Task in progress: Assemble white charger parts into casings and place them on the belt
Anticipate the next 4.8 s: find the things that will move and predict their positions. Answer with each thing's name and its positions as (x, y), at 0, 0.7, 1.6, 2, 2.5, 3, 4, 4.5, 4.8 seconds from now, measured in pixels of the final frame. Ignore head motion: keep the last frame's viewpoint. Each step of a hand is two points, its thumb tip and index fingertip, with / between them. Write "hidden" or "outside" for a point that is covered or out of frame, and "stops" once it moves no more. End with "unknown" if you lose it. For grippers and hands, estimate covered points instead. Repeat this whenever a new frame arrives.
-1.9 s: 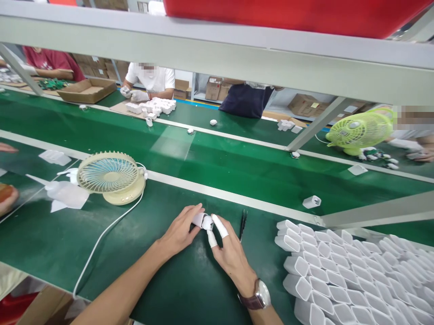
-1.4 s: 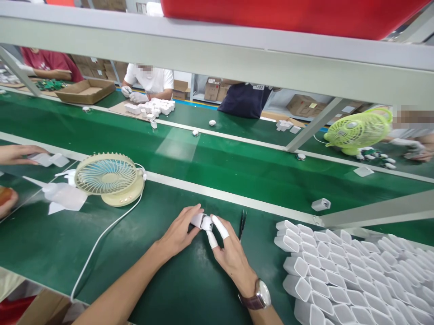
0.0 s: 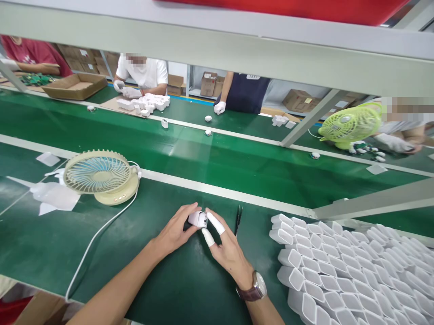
left hand: (198, 223)/(198, 203) (202, 230)/(200, 203) (203, 234)/(199, 209) (192, 218)/(197, 205) (193, 220)/(199, 206) (194, 220)/(200, 207) (194, 220)/(199, 208) (195, 221)/(201, 209) (196, 224)/(203, 211)

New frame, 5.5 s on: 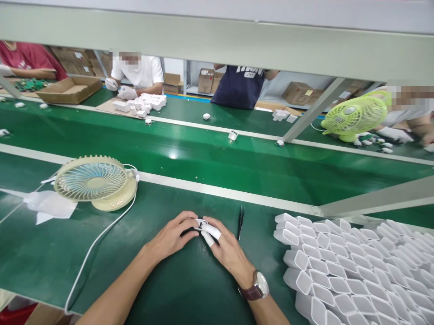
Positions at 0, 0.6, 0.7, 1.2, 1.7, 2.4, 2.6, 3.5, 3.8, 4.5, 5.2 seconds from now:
left hand: (196, 232)/(200, 225) (196, 230)/(199, 226) (197, 231)/(198, 221) (196, 229)/(197, 215) (195, 229)/(198, 215) (196, 230)/(198, 215) (196, 231)/(198, 215) (197, 228)/(200, 217) (197, 224)/(198, 214) (202, 229)/(201, 215) (200, 228)/(198, 209)
right hand: (207, 234)/(200, 220) (206, 236)/(200, 225) (206, 236)/(201, 225) (206, 235)/(198, 223) (207, 236)/(196, 223) (207, 236)/(196, 221) (207, 237)/(194, 224) (208, 234)/(203, 214) (207, 234)/(205, 212) (209, 225)/(204, 218) (203, 232)/(204, 213)

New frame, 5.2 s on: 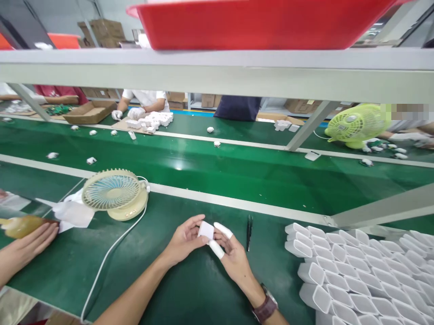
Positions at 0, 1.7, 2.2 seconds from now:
white charger casing: (206, 231) (222, 189) (222, 189)
left hand: (208, 237)/(206, 218) (302, 294)/(316, 295) (299, 301)/(299, 304)
right hand: (211, 241)/(212, 222) (198, 258)/(196, 240) (197, 248)/(193, 244)

